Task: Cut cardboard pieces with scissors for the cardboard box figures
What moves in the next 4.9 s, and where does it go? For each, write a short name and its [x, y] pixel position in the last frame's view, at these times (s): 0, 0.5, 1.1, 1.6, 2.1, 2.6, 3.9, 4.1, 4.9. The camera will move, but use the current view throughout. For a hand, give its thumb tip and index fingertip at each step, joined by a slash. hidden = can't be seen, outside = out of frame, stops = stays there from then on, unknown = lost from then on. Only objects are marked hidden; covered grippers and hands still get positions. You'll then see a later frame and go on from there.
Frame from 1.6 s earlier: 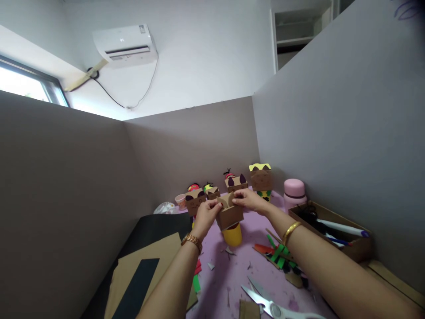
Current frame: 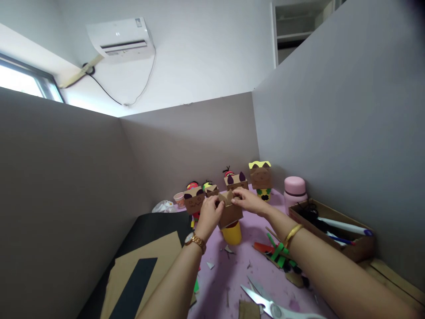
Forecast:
small cardboard ear piece: [230, 196] [230, 195] [230, 196] [235, 200] [231, 310] outside [269, 224] [266, 231] [270, 235]
small cardboard ear piece: [222, 200] [222, 199] [222, 201] [221, 209] outside outside [269, 227] [267, 234] [270, 237]
left hand: [223, 202]/[223, 207] [222, 202]/[223, 207] [223, 202]/[224, 206] [220, 210]/[223, 216] [237, 315]/outside outside outside outside [129, 310]/[121, 297]
right hand: [229, 200]/[229, 200] [228, 199]/[230, 201] [228, 200]/[230, 201] [232, 202]/[232, 206] [231, 302]/outside outside [264, 216]/[264, 218] [265, 221]/[265, 222] outside

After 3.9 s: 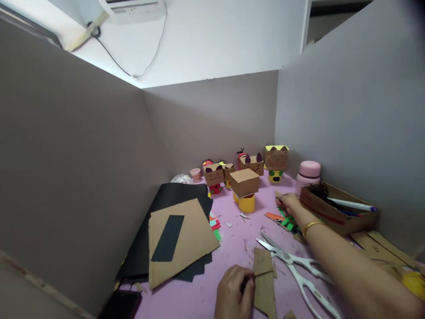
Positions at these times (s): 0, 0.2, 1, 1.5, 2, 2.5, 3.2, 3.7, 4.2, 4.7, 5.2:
large brown cardboard sheet: [181, 239] [181, 239] [181, 239] [181, 239] [181, 239] [181, 241] [224, 283] [245, 266] [248, 264] [262, 276] [266, 291]
black paper strip: [169, 237] [169, 237] [169, 237] [169, 237] [165, 241] [145, 235] [176, 251] [192, 243] stops
left hand: [249, 280]/[257, 280] [247, 280]/[256, 278] [169, 242]/[160, 235] [171, 249]/[160, 250] [171, 253]/[149, 244] [152, 244]/[151, 245] [180, 274]/[176, 256] [168, 249]/[152, 239] [210, 282]/[207, 266] [213, 288]/[217, 282] [215, 286]/[219, 278]
right hand: [274, 191]/[273, 193] [276, 194]/[275, 195] [276, 288]/[266, 288] [278, 300]/[269, 298] [279, 303]/[270, 300] [278, 298]/[269, 298] outside/[260, 286] [299, 301]/[287, 277] [303, 295]/[282, 275] [306, 281]/[283, 265] [331, 282]/[291, 266]

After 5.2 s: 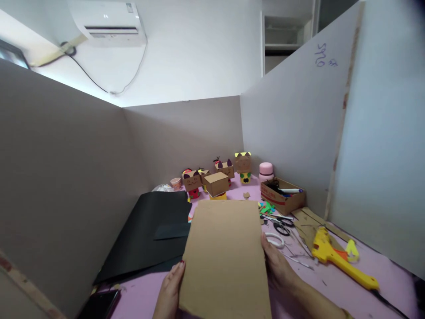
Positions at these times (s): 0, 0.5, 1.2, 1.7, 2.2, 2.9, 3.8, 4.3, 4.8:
large brown cardboard sheet: [224, 255] [224, 255] [217, 234] [218, 224] [222, 235] [220, 233] [198, 229] stops
small cardboard ear piece: [246, 195] [246, 195] [246, 195] hidden hidden hidden [247, 198] [238, 189] [195, 279]
left hand: [187, 261]/[192, 259] [187, 260]/[191, 260] [207, 271]/[209, 260] [158, 277]/[181, 269] [209, 256]/[203, 239] [205, 264]/[203, 255] [167, 254]/[176, 249] unknown
right hand: [260, 235]/[241, 234] [261, 264]/[239, 257] [255, 243]/[245, 244] [251, 251]/[240, 247] [249, 260]/[237, 252] [244, 262]/[242, 279] [245, 196]/[248, 196] [237, 194]/[237, 200] [201, 275]/[205, 290]

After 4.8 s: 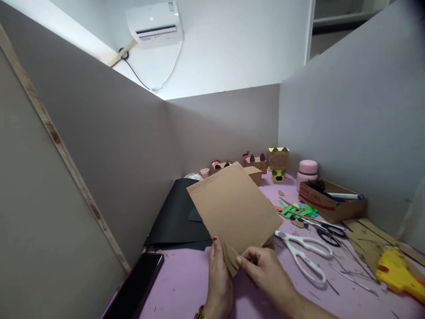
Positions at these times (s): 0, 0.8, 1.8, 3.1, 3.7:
large brown cardboard sheet: [234, 213] [227, 206] [227, 207] [208, 204] [213, 204]
small cardboard ear piece: [231, 259] [237, 256] [238, 254] [279, 182] [282, 190]
left hand: [218, 238]/[224, 234] [231, 238]/[222, 226] [227, 238]/[224, 228] [207, 231]/[204, 220] [211, 231]/[209, 223]
right hand: [237, 256]/[241, 271] [244, 260]/[244, 270] [245, 258]/[249, 258] [277, 181]/[274, 184] [307, 256]/[296, 241]

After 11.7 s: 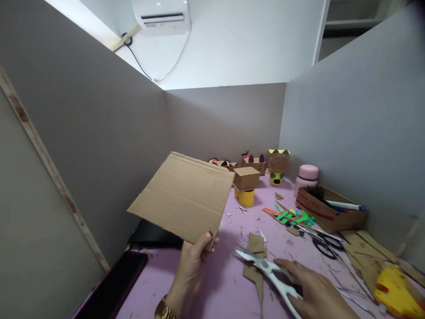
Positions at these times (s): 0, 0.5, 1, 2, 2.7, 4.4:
large brown cardboard sheet: [186, 198] [207, 198] [202, 198] [194, 196] [189, 197] [199, 200]
white-handled scissors: [269, 269] [268, 265] [287, 249] [291, 252] stops
long pointed cardboard scrap: [254, 262] [254, 262] [254, 262] [245, 233] [243, 229] [241, 237]
left hand: [214, 231]/[208, 227] [219, 235]/[215, 233] [215, 234]/[210, 229] [209, 231]/[204, 226] [206, 230]/[200, 227] [207, 227]/[208, 229]
right hand: [288, 291]/[272, 265] [292, 285]/[272, 259] [297, 258]/[291, 250] [263, 250]/[253, 240] [255, 230]/[248, 231] unknown

